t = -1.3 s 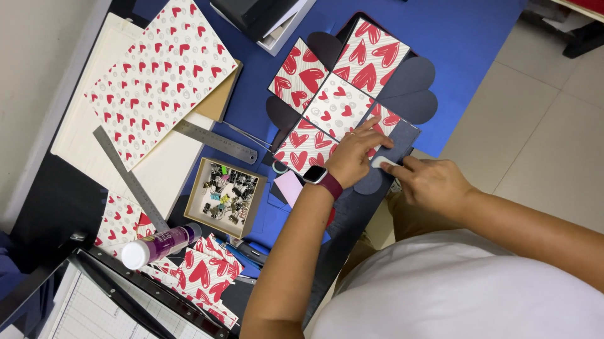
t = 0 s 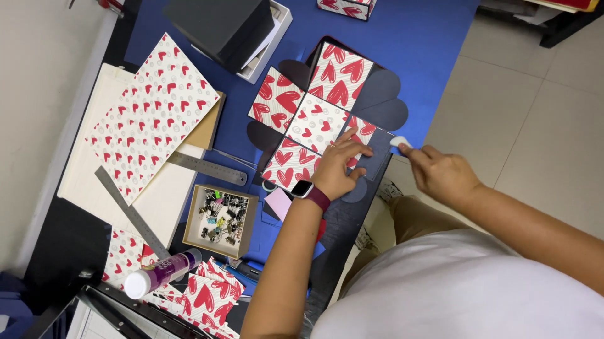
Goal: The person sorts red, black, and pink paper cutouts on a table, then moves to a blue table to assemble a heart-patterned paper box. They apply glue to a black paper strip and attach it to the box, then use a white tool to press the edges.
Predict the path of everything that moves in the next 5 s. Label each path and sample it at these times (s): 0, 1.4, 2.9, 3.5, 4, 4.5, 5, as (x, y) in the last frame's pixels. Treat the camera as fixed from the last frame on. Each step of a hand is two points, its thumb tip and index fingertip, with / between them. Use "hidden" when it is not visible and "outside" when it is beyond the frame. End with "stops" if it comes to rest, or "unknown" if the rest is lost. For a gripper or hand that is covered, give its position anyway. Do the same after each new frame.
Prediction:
white bone folder: (403, 145) (387, 136) (431, 115) (418, 93) (339, 198) (304, 207) (306, 209)
unfolded heart-patterned paper box: (316, 123) (316, 123) (317, 130) (308, 122) (304, 115) stops
left hand: (363, 172)/(372, 157) (365, 174)/(371, 161) (385, 173)/(361, 135) (381, 160)/(355, 132) (357, 237)/(357, 249) (279, 281)/(269, 264) (293, 269)/(279, 266)
right hand: (415, 159)/(408, 155) (403, 146)/(391, 142) (426, 131)/(426, 109) (410, 108)/(407, 87) (364, 203)/(334, 195) (325, 224)/(303, 216) (312, 261)/(304, 256)

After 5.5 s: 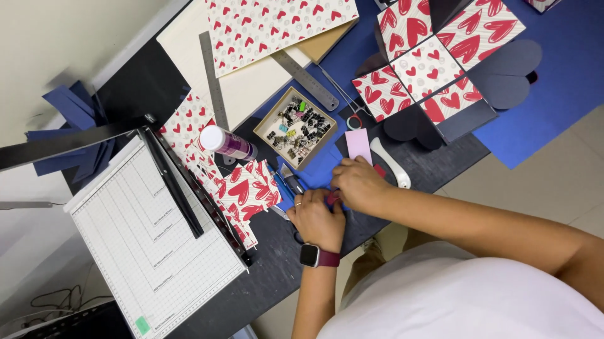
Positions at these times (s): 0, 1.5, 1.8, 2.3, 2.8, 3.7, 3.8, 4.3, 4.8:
red paper heart cutout: (333, 198) (331, 191) (373, 182) (457, 130) (453, 133) (453, 133) (454, 132) (453, 133) (456, 126)
small black paper heart cutout: hidden (336, 192) (369, 177) (412, 151) (453, 127) (454, 128) (454, 128) (455, 129) (458, 124)
left hand: (338, 204)/(328, 197) (332, 197)/(328, 191) (366, 183)/(363, 179) (459, 160)/(458, 153) (457, 136)/(448, 127) (455, 132)/(448, 128) (454, 132)/(448, 128) (455, 133)/(449, 129) (452, 130)/(446, 123)
right hand: (337, 193)/(337, 190) (341, 192)/(338, 190) (376, 176)/(373, 176) (460, 126)/(456, 118) (455, 130)/(453, 125) (459, 131)/(455, 129) (460, 131)/(454, 126) (461, 134)/(456, 131) (511, 82)/(502, 83)

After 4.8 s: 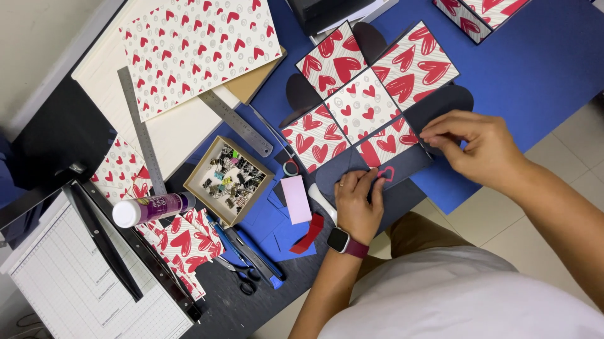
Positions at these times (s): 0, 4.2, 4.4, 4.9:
red paper heart cutout: (386, 174) (231, 309) (234, 309) (241, 304)
small black paper heart cutout: (387, 174) hidden (235, 304) (240, 294)
right hand: (433, 136)/(424, 138) (234, 315)/(229, 311) (236, 311)/(232, 306) (243, 297)/(239, 297)

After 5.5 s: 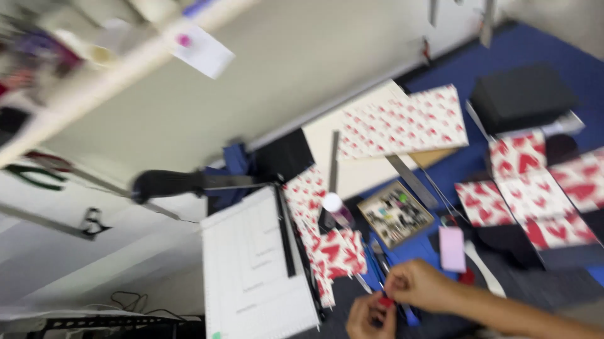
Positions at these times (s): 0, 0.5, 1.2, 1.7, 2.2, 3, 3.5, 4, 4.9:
red paper heart cutout: (386, 302) (494, 282) (550, 260) (458, 298) (353, 322) (362, 324) (359, 311) (360, 312) (358, 319)
small black paper heart cutout: (473, 279) (573, 260) outside (490, 296) (388, 296) (372, 306) (362, 312) hidden hidden
left hand: (390, 303)/(383, 294) (507, 286)/(499, 270) (556, 265)/(552, 248) (469, 297)/(455, 291) (357, 325)/(346, 316) (370, 324)/(354, 316) (369, 312)/(353, 307) (363, 313)/(359, 313) (357, 324)/(357, 317)
right hand: (392, 294)/(389, 296) (579, 260)/(577, 258) outside (531, 254)/(530, 252) (393, 293)/(387, 293) (363, 302)/(357, 308) (356, 310)/(354, 307) (365, 304)/(361, 309) (603, 292)/(578, 261)

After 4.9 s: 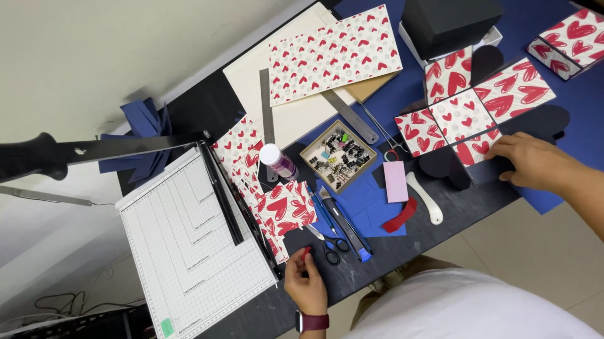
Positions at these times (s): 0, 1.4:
unfolded heart-patterned paper box: (462, 116) (453, 125)
left hand: (305, 257)/(304, 250) (289, 240)/(264, 202)
right hand: (504, 180)/(486, 159) (467, 178)/(455, 154)

